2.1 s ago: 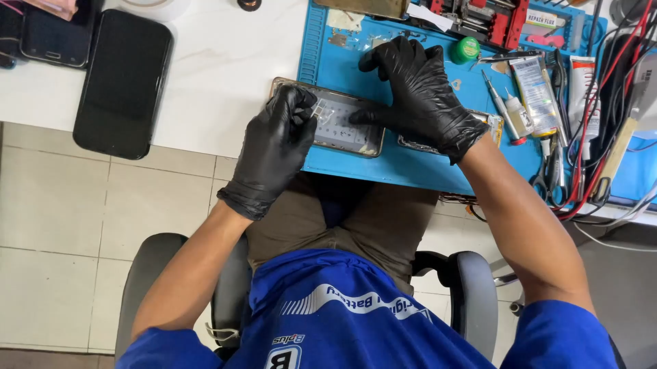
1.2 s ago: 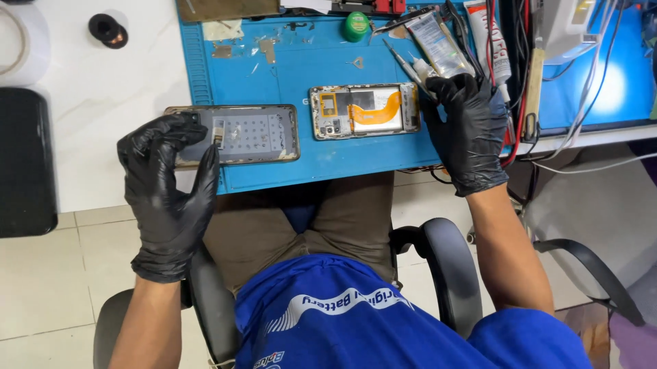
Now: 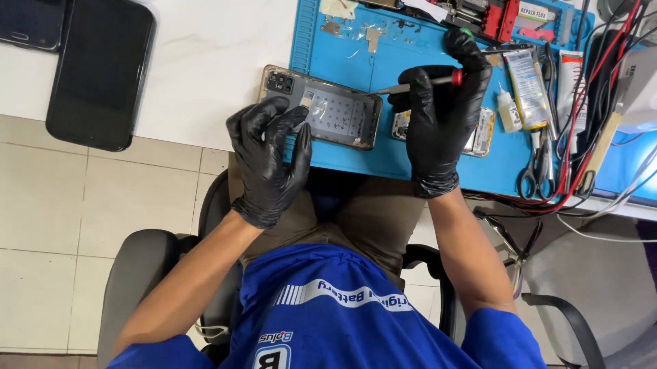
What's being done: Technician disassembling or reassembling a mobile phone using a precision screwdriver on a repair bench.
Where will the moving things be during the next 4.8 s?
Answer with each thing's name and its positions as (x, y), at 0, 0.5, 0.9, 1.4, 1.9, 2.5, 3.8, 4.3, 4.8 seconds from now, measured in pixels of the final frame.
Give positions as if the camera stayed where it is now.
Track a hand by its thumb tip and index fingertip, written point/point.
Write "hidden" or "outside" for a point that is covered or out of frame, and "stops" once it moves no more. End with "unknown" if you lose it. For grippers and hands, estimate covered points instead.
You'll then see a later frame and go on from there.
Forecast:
precision screwdriver with red cap: (419, 85) (425, 108) (574, 156) (561, 155) (558, 161) (555, 162) (548, 148) (530, 144) (546, 144)
left hand: (301, 121)/(302, 108) (297, 122)/(300, 108) (387, 162)/(396, 167) (460, 200)/(472, 166) (439, 188)/(469, 167) (442, 188)/(471, 167) (444, 203)/(468, 174) (441, 189)/(471, 167) (450, 193)/(473, 166)
right hand: (423, 72)/(453, 43) (436, 94)/(468, 69) (602, 147)/(639, 141) (594, 142)/(622, 134) (579, 149)/(601, 138) (593, 162)/(610, 150) (553, 160)/(563, 97) (548, 149)/(527, 98) (539, 157)/(534, 96)

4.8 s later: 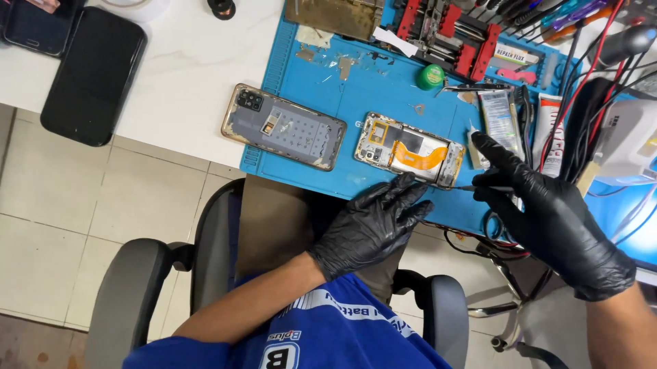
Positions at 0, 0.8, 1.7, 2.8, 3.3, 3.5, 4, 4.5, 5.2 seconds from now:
precision screwdriver with red cap: (493, 189) (351, 118) (444, 164) (430, 170) (415, 168) (405, 159) (394, 156) (391, 157) (340, 129)
left hand: (409, 225)/(433, 201) (407, 228)/(410, 216) (371, 226)/(389, 194) (374, 223)/(388, 190) (356, 206)/(386, 189) (356, 206)/(387, 189) (355, 203)/(387, 189) (354, 201)/(387, 190) (380, 219)/(389, 188)
right hand: (489, 201)/(481, 141) (349, 103)/(376, 66) (458, 146)/(496, 129) (443, 156)/(481, 140) (414, 171)/(399, 120) (406, 165)/(392, 101) (406, 153)/(384, 106) (390, 161)/(382, 109) (341, 119)/(365, 80)

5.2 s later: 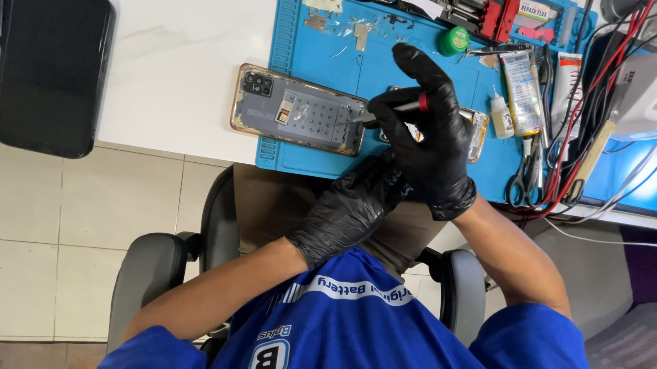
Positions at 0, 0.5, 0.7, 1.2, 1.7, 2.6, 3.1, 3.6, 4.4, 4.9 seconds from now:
precision screwdriver with red cap: (382, 114) (481, 138) (475, 137) (474, 138) (473, 140) (458, 121) (463, 128) (461, 122) (449, 117) (445, 123)
left hand: (403, 198)/(409, 165) (402, 194)/(415, 174) (407, 192)/(420, 174) (406, 191)/(419, 173) (405, 191)/(418, 174) (397, 195)/(415, 174) (400, 198)/(415, 176) (380, 147)/(378, 131) (389, 146)/(389, 112) (386, 129)/(401, 107)
right hand: (379, 101)/(416, 55) (494, 130)/(542, 108) (493, 129)/(534, 111) (488, 130)/(528, 112) (477, 134)/(510, 112) (449, 123)/(445, 60) (448, 129)/(445, 84) (472, 110)/(490, 74) (458, 105)/(478, 77) (455, 109)/(475, 85)

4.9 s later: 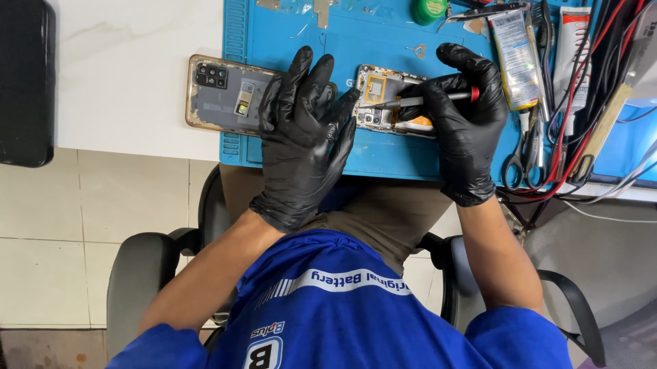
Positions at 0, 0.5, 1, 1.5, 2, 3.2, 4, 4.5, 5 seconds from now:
precision screwdriver with red cap: (419, 100) (425, 95) (424, 94) (434, 88) (435, 78) (431, 84) (443, 80) (439, 83) (429, 86)
left hand: (353, 112)/(362, 86) (351, 111)/(355, 78) (356, 113)/(364, 90) (366, 81)/(364, 37) (324, 70)/(350, 73) (357, 86)/(389, 67) (349, 90)/(395, 64) (358, 92)/(395, 71) (339, 93)/(396, 75)
right hand: (430, 84)/(449, 54) (438, 79)/(458, 51) (436, 79)/(458, 52) (449, 73)/(469, 51) (453, 61)/(480, 35) (443, 61)/(466, 21) (452, 58)/(487, 11) (450, 61)/(481, 14) (436, 62)/(463, 25)

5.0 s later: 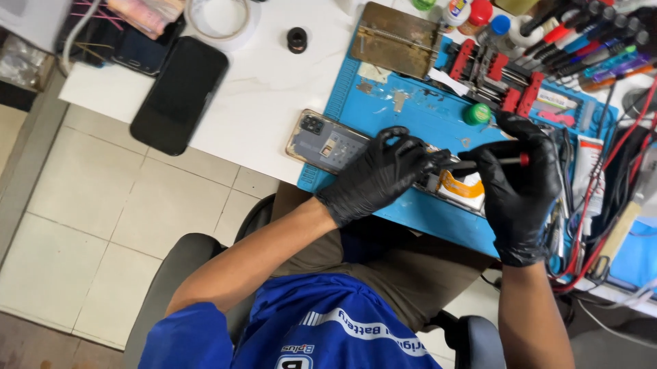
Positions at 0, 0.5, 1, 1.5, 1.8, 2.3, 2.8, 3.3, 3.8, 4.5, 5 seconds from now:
precision screwdriver with red cap: (475, 164) (469, 136) (459, 133) (440, 137) (443, 131) (436, 135) (410, 149) (472, 184) (455, 186) (447, 183) hidden
left hand: (400, 158)/(449, 153) (395, 161)/(409, 150) (377, 143)/(386, 132) (340, 158)/(351, 157) (347, 151)/(350, 153) (337, 149)/(343, 148) (349, 161)/(346, 155) (406, 215)/(411, 203) (407, 229)/(416, 217) (405, 231)/(412, 217) (397, 233)/(411, 219)
right hand: (482, 149)/(506, 129) (470, 124)/(485, 93) (453, 121)/(464, 92) (436, 115)/(437, 96) (448, 123)/(439, 71) (425, 130)/(435, 83) (407, 140)/(422, 111) (487, 172)/(519, 155) (450, 172)/(489, 157) (433, 178)/(447, 145) (417, 164)/(412, 136)

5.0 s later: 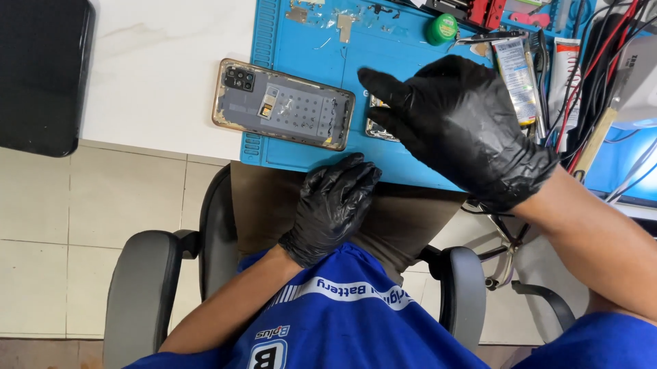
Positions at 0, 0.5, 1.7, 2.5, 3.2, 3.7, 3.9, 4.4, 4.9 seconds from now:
precision screwdriver with red cap: hidden hidden (448, 96) (470, 78) (465, 74) (445, 68) (430, 76) (433, 71) (381, 75)
left hand: (367, 190)/(380, 172) (366, 190)/(380, 172) (373, 182)/(382, 170) (422, 192)/(426, 150) (421, 189)/(424, 149) (418, 188)/(423, 149) (418, 189)/(424, 149) (417, 188)/(424, 149) (411, 186)/(420, 151)
right hand: (376, 109)/(364, 74) (372, 117)/(367, 80) (442, 84)/(480, 27) (462, 68)/(499, 15) (459, 65)/(488, 7) (449, 70)/outside (438, 60)/outside (442, 65)/(420, 3) (365, 69)/(384, 11)

